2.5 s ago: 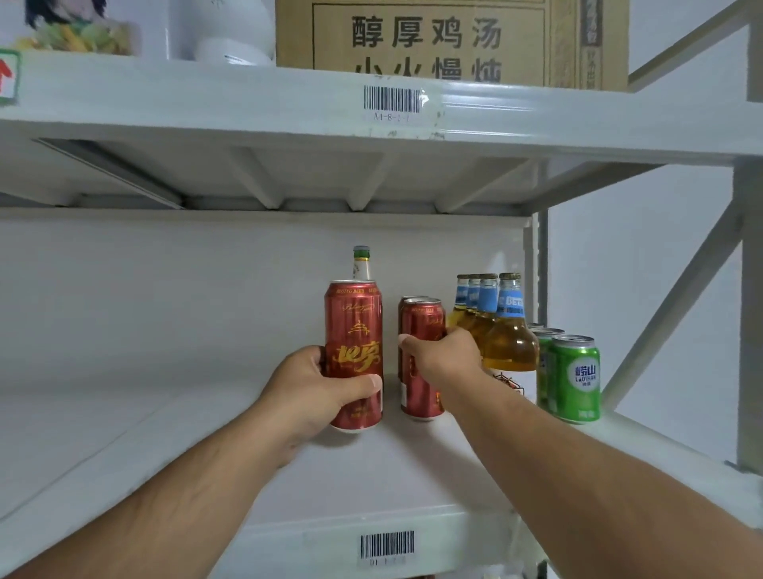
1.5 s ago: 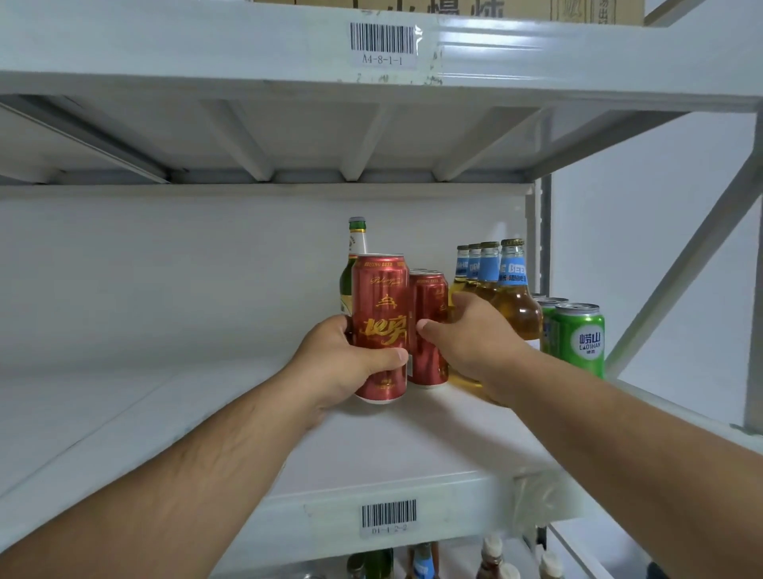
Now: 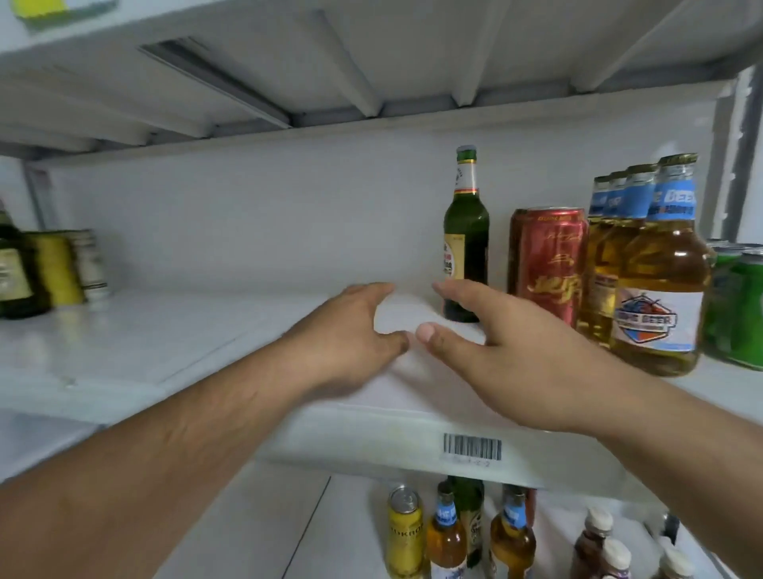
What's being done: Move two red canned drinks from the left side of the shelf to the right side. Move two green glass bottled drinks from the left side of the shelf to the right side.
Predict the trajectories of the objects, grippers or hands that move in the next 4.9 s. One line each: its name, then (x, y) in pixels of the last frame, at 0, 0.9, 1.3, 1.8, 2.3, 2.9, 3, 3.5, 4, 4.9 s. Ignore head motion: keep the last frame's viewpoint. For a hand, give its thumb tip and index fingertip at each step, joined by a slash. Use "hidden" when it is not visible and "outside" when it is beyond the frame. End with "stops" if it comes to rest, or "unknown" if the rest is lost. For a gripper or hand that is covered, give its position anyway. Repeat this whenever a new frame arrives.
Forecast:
left hand: (414, 328)/(390, 276) outside outside outside outside outside outside outside outside outside
right hand: (421, 321)/(429, 263) outside outside outside outside outside/(4, 254) outside/(4, 256) outside/(4, 255) outside outside

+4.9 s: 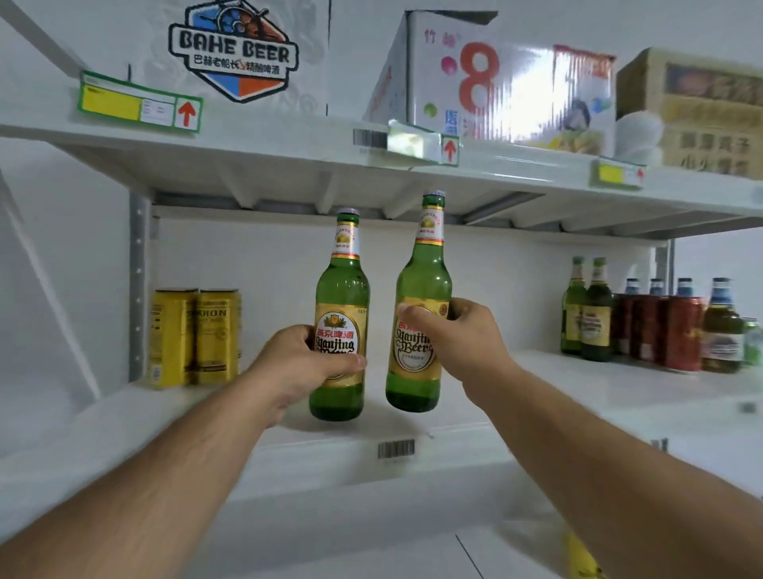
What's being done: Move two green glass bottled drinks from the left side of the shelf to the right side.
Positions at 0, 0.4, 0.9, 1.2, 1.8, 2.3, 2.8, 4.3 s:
left hand: (366, 363)/(344, 340) (556, 379)/(516, 351) (681, 371)/(636, 345) (678, 363)/(639, 338) (656, 345)/(624, 327) (652, 338)/(613, 325) (661, 339)/(616, 328) (691, 352)/(637, 339)
right hand: (401, 309)/(411, 309) (606, 311)/(610, 309) (741, 306)/(741, 305) (718, 307)/(721, 305) (667, 303)/(672, 302) (633, 309)/(637, 308) (619, 316)/(623, 316) (741, 341)/(720, 306)

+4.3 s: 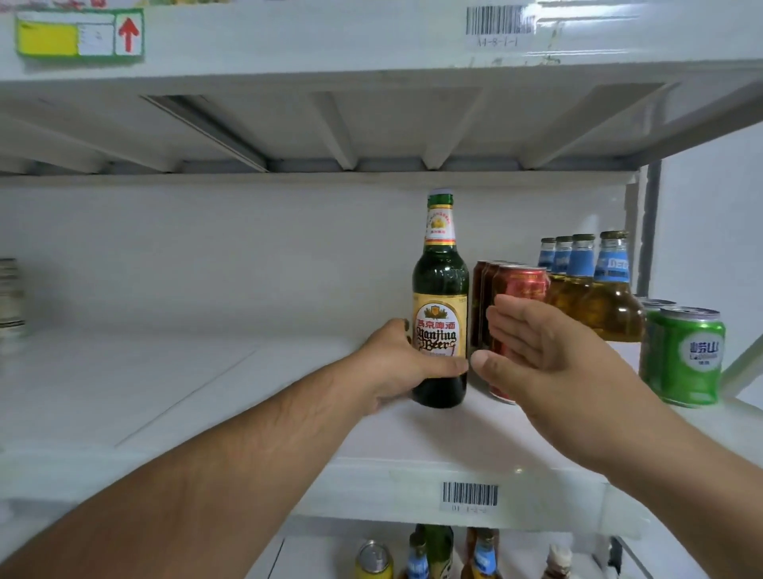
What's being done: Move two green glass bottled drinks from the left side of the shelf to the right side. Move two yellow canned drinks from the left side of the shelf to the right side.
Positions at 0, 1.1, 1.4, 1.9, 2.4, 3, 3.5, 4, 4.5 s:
left hand: (470, 367)/(432, 335) outside outside outside outside outside outside outside outside
right hand: (470, 359)/(489, 285) outside outside outside outside outside outside outside outside

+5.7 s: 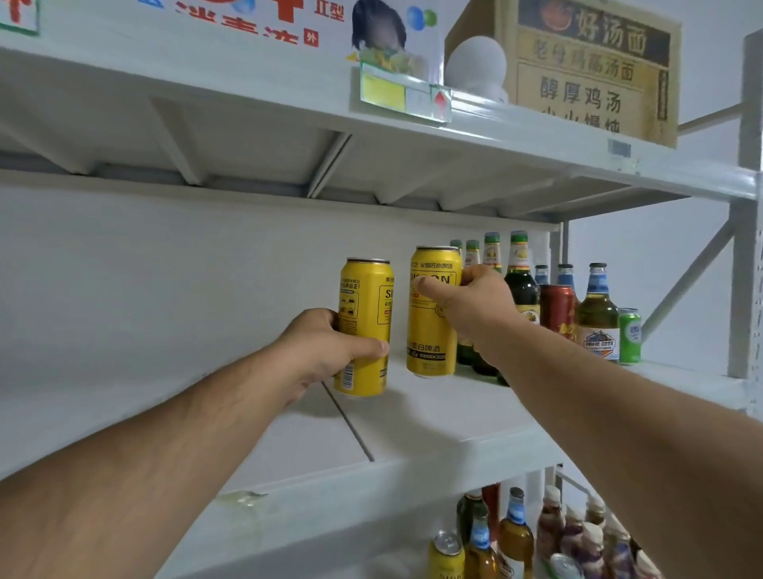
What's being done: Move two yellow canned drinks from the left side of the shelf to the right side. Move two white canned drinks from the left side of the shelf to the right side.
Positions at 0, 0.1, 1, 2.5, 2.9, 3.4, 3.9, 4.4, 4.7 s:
left hand: (390, 347)/(366, 329) (393, 340)/(372, 325) (383, 337)/(366, 324) (454, 343)/(427, 334) (426, 351)/(381, 324) (234, 405)/(178, 351) outside outside outside
right hand: (415, 275)/(438, 280) (416, 275)/(437, 279) (403, 295)/(420, 300) (477, 346)/(474, 332) (461, 351)/(450, 310) (317, 368)/(300, 329) outside outside outside

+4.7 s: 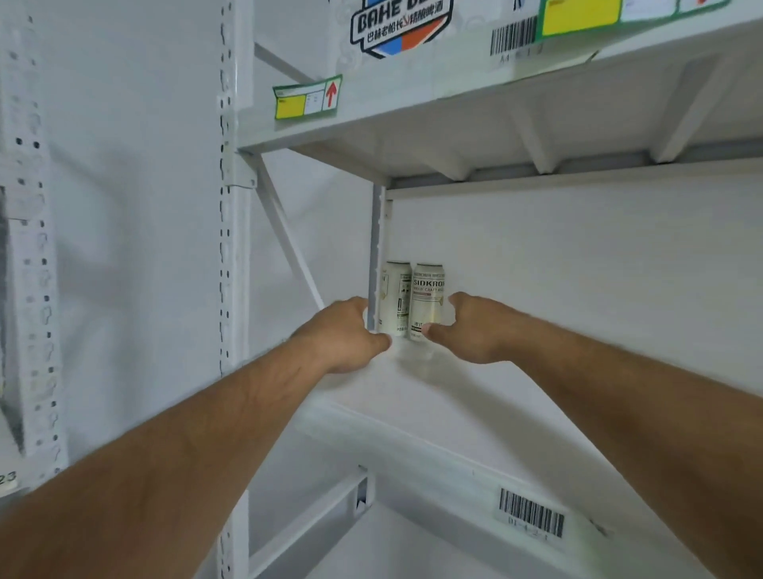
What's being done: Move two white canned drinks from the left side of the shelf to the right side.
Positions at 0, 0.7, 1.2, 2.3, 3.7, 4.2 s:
left hand: (390, 335)/(368, 300) (402, 308)/(392, 296) (406, 315)/(403, 304) (756, 426)/(727, 381) outside outside
right hand: (424, 323)/(450, 301) (406, 283)/(416, 285) (412, 265)/(424, 271) outside outside outside

